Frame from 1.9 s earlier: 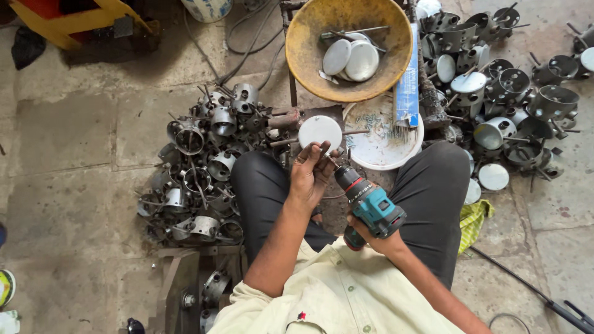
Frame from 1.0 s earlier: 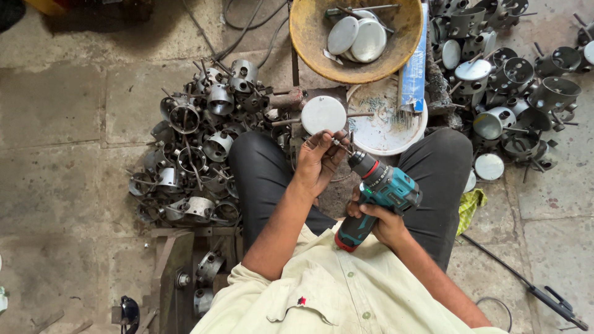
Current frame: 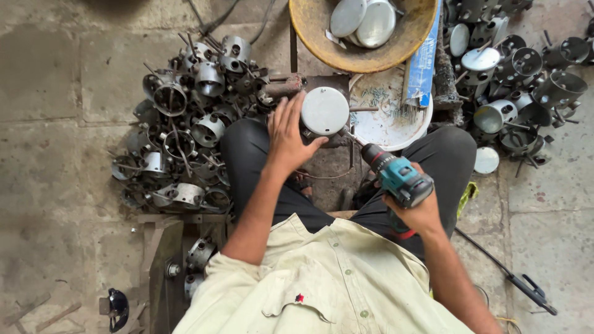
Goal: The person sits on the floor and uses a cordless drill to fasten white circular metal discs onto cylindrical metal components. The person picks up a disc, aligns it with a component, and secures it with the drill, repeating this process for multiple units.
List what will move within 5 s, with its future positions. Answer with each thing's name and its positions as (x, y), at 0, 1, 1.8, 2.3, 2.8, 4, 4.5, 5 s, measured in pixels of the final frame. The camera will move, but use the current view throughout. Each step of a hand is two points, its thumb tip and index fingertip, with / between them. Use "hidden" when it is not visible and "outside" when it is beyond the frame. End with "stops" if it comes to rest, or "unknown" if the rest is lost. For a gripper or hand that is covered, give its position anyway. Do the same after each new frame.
teal cordless drill: (400, 178) (379, 151) (368, 126) (366, 119) (354, 115) (333, 105) (325, 102) (326, 108)
metal cylinder with white disc cap: (325, 110) (332, 113) (334, 114) (332, 110) (327, 111) (323, 116) (327, 114) (335, 122)
left hand: (324, 141)/(301, 96) (333, 146)/(314, 99) (334, 144)/(320, 103) (334, 143)/(317, 97) (330, 139)/(316, 95) (328, 132)/(310, 94) (320, 130)/(292, 94) (326, 133)/(299, 101)
right hand: (384, 199)/(393, 170) (393, 168)/(377, 134) (385, 142)/(369, 103) (386, 136)/(360, 102) (382, 125)/(347, 97) (370, 112)/(362, 95) (375, 103)/(365, 106) (368, 113)/(363, 114)

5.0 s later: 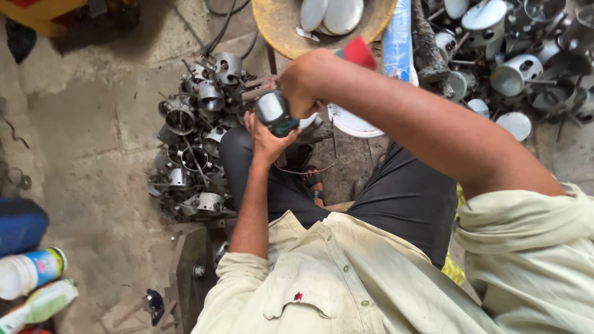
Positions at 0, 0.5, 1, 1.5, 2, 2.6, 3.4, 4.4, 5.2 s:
teal cordless drill: (276, 111) (310, 106) (314, 117) (317, 106) (302, 107) (302, 106) (308, 112) (306, 111) (305, 108)
metal cylinder with white disc cap: (306, 119) (295, 107) (299, 111) (296, 108) stops
left hand: (298, 131)/(267, 104) (306, 131)/(283, 101) (314, 135)/(282, 93) stops
right hand: (316, 109)/(315, 110) (336, 112)/(318, 96) (339, 127)/(305, 100) (342, 117)/(306, 88) (321, 115)/(303, 99) (324, 114)/(307, 99) (335, 120)/(298, 98) (334, 118)/(298, 95) (332, 119)/(303, 95)

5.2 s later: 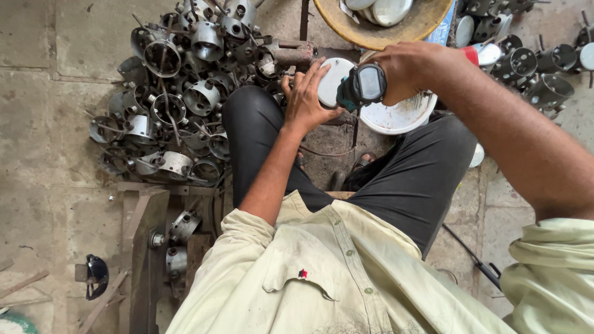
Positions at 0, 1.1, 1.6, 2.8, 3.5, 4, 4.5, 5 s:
teal cordless drill: (364, 85) (392, 44) (385, 38) (350, 28) (348, 28) (353, 26) (426, 180) (392, 228)
metal cylinder with white disc cap: (335, 83) (337, 86) (336, 84) (336, 80) (335, 84) (334, 82) (343, 83) (383, 72)
left hand: (345, 116)/(327, 67) (338, 117)/(330, 63) (337, 116)/(330, 59) (335, 112)/(321, 48) (336, 113)/(323, 48) (334, 113)/(325, 52) (339, 112)/(339, 53) (386, 87)/(366, 37)
right hand: (393, 103)/(363, 73) (387, 74)/(383, 46) (387, 69)/(382, 50) (374, 51)/(376, 37) (369, 51)/(374, 33) (380, 50)/(377, 38) (446, 203)/(437, 185) (411, 242)/(405, 207)

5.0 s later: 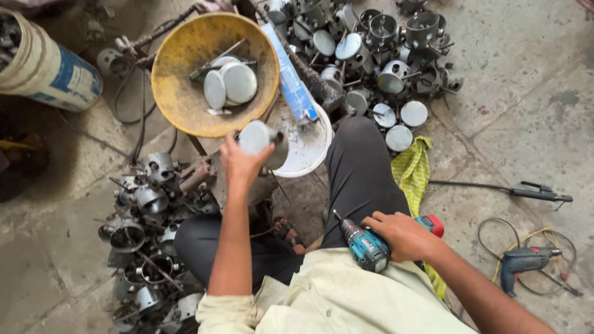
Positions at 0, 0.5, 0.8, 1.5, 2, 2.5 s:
teal cordless drill: (368, 247) (370, 242) (383, 243) (358, 255) (358, 260) (364, 256)
metal cylinder with white disc cap: (259, 142) (365, 22) hidden hidden hidden hidden
open perforated metal cylinder: hidden hidden hidden (201, 264) (189, 274) (130, 246)
left hand: (273, 147)/(232, 126) (264, 117)/(245, 100) (164, 262)/(153, 262) (203, 257)/(189, 256) (187, 263)/(194, 267) (150, 246)/(138, 252)
right hand: (389, 250)/(361, 223) (383, 250)/(363, 223) (412, 252)/(378, 222) (328, 236)/(320, 216) (331, 236)/(323, 218) (355, 209)/(347, 190)

